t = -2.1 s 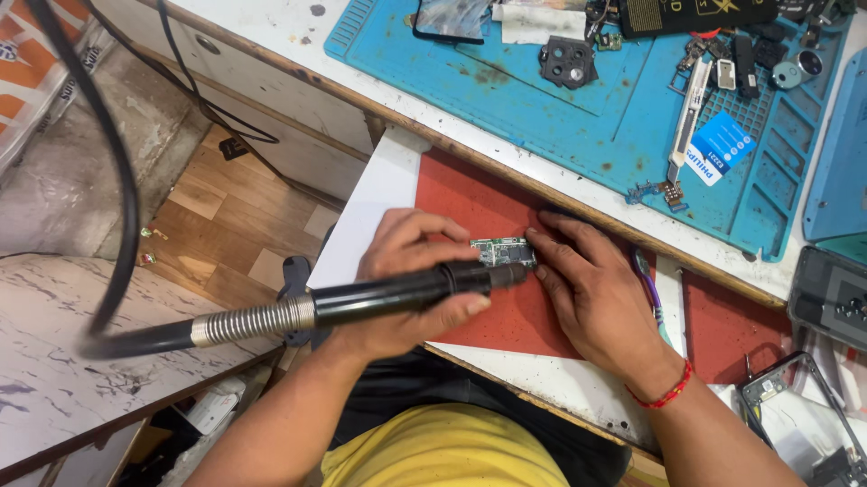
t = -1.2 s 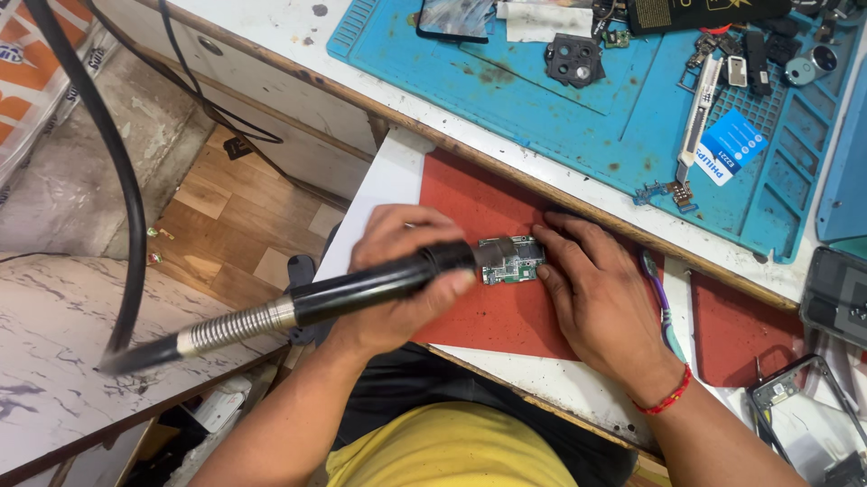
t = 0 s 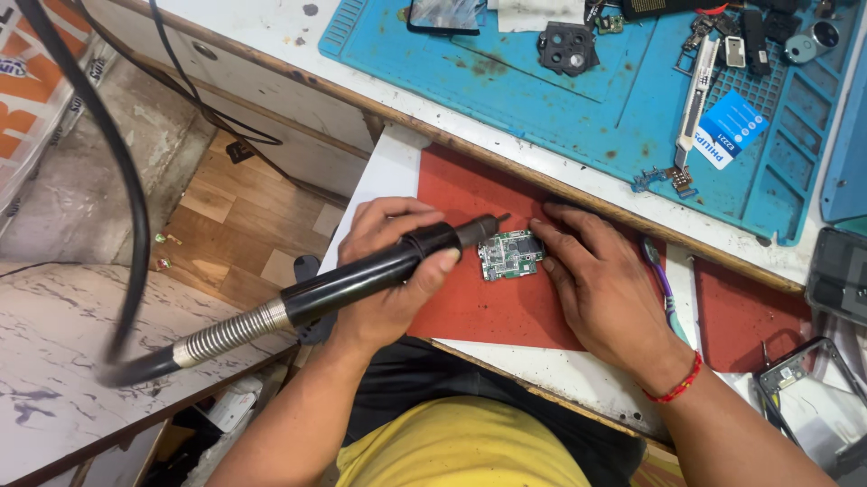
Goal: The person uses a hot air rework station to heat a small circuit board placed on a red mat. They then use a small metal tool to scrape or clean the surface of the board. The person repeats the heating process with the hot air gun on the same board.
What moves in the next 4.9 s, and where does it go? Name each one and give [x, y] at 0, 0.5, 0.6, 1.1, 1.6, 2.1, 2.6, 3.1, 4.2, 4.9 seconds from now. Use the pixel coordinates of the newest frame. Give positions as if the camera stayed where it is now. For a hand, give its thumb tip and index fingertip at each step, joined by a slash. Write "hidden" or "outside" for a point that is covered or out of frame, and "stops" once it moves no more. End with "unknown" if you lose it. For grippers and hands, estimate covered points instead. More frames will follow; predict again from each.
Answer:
black hot air gun: [355, 281] [355, 280] [374, 293] [383, 296] [366, 291] [362, 293] [373, 306] hidden outside outside
left hand: [457, 259]/[437, 223] [459, 259]/[440, 227] [479, 300]/[467, 252] [484, 309]/[469, 257] [474, 295]/[459, 244] [466, 296]/[456, 256] [477, 308]/[460, 253] [415, 286]/[418, 274] outside outside
right hand: [545, 263]/[537, 223] [544, 262]/[539, 222] [543, 262]/[538, 222] [543, 264]/[538, 224] [542, 264]/[538, 224] [549, 260]/[541, 224] [531, 297]/[545, 235] [536, 267]/[530, 247] [544, 299]/[568, 254] [561, 256]/[561, 233]

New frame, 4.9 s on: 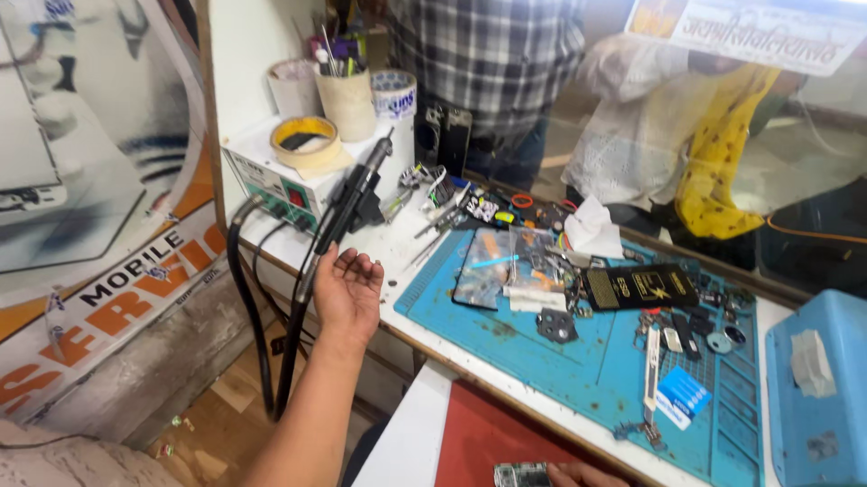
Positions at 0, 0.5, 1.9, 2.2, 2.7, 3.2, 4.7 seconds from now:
black hot air gun: [347, 206] [377, 229] stops
small green circuit board: [522, 476] outside [530, 470] stops
purple and teal toothbrush: hidden outside outside outside [538, 480] [548, 463] [549, 455]
left hand: [330, 247]/[349, 257] outside/[515, 448] outside/[508, 464] outside/[501, 467] stops
right hand: outside/[558, 468] outside outside outside/[551, 486] outside/[543, 481] outside/[557, 481] outside/[557, 472]

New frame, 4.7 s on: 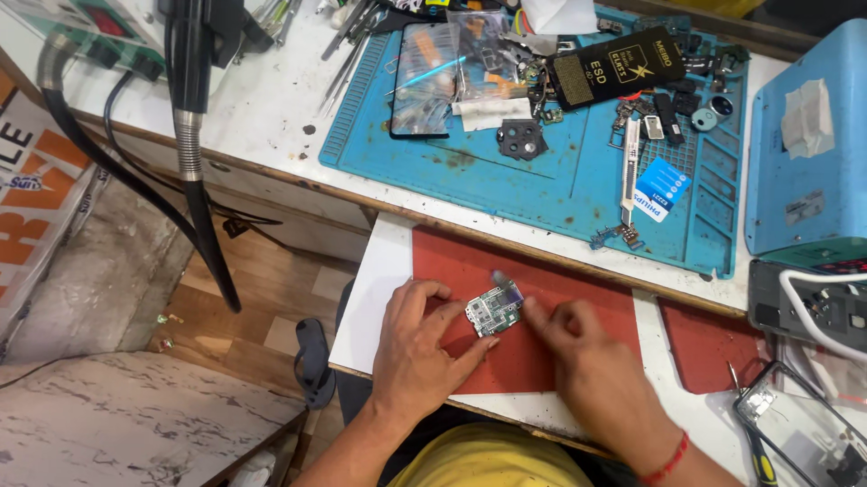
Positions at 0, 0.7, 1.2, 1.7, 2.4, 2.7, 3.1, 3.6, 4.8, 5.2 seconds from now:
purple and teal toothbrush: [516, 295] [517, 302] [515, 302] [516, 317] [531, 294] [514, 338] [524, 348] [521, 326] [526, 301] [522, 315]
right hand: [567, 352]/[530, 299] [564, 357]/[525, 298] [567, 372]/[529, 315] [568, 379]/[526, 318] [585, 352]/[544, 290] [570, 393]/[526, 338] [571, 390]/[526, 343] [574, 385]/[524, 324] [577, 359]/[538, 305] [574, 369]/[533, 310]

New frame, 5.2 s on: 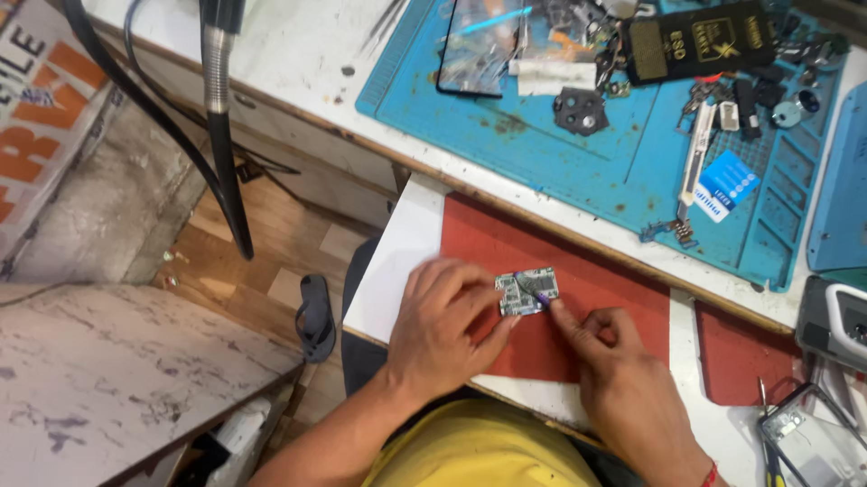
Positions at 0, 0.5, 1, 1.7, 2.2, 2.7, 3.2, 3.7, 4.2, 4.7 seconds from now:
purple and teal toothbrush: [543, 302] [531, 312] [533, 311] [525, 316] [539, 296] [554, 300] [537, 299] [511, 314] [518, 316] [522, 309]
left hand: [511, 324]/[497, 300] [561, 441]/[553, 400] [520, 336]/[500, 268] [507, 325]/[491, 277] [504, 330]/[482, 280] [507, 329]/[483, 281] [506, 331]/[482, 285] [508, 324]/[487, 264] [508, 328]/[491, 270] [510, 325]/[491, 278]
right hand: [589, 363]/[556, 298] [571, 368]/[541, 319] [583, 378]/[546, 311] [574, 377]/[535, 316] [584, 362]/[553, 298] [598, 365]/[568, 302] [587, 384]/[549, 302] [568, 369]/[525, 301] [574, 394]/[525, 312] [567, 381]/[531, 307]

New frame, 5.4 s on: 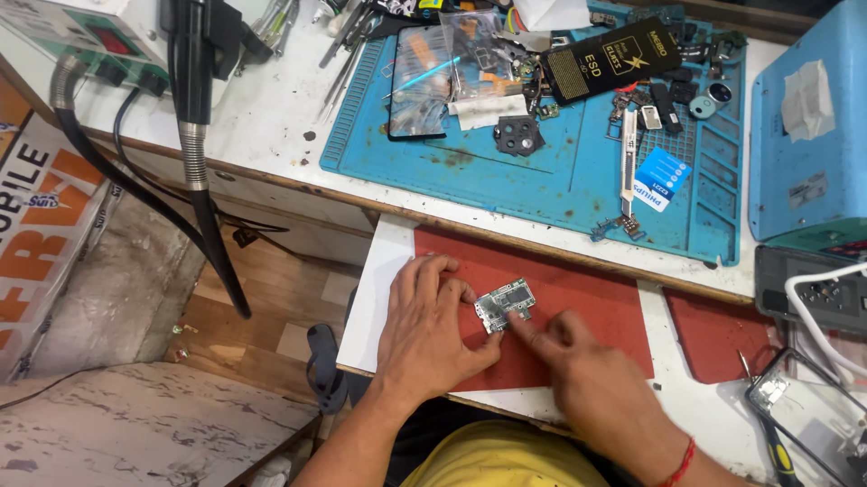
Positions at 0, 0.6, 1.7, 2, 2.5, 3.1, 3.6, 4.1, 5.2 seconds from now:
purple and teal toothbrush: [505, 314] [510, 310] [518, 318] [509, 322] [534, 291] [534, 293] [529, 304] [525, 329] [531, 280]
right hand: [564, 370]/[511, 310] [571, 370]/[519, 305] [584, 380]/[530, 311] [570, 376]/[517, 315] [582, 347]/[548, 288] [586, 349]/[548, 291] [591, 341]/[534, 297] [566, 396]/[537, 322] [582, 341]/[543, 283]

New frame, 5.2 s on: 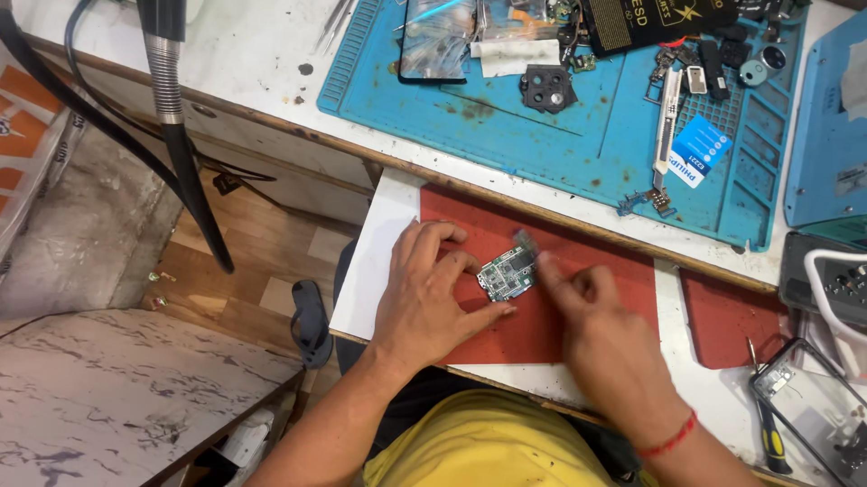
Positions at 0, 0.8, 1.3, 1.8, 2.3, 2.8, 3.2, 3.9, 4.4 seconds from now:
small green circuit board: [508, 275] [504, 274] [505, 275] [502, 286] [508, 286] [505, 287] [505, 295] [504, 289] [506, 288]
purple and teal toothbrush: [534, 254] [532, 257] [533, 264] [531, 298] [506, 289] [499, 290] [530, 272] [530, 278] [537, 267]
right hand: [582, 320]/[547, 258] [584, 315]/[545, 254] [577, 326]/[544, 263] [559, 367]/[535, 298] [542, 356]/[518, 296] [547, 344]/[504, 285] [577, 326]/[539, 270] [575, 331]/[540, 275] [591, 334]/[550, 264]

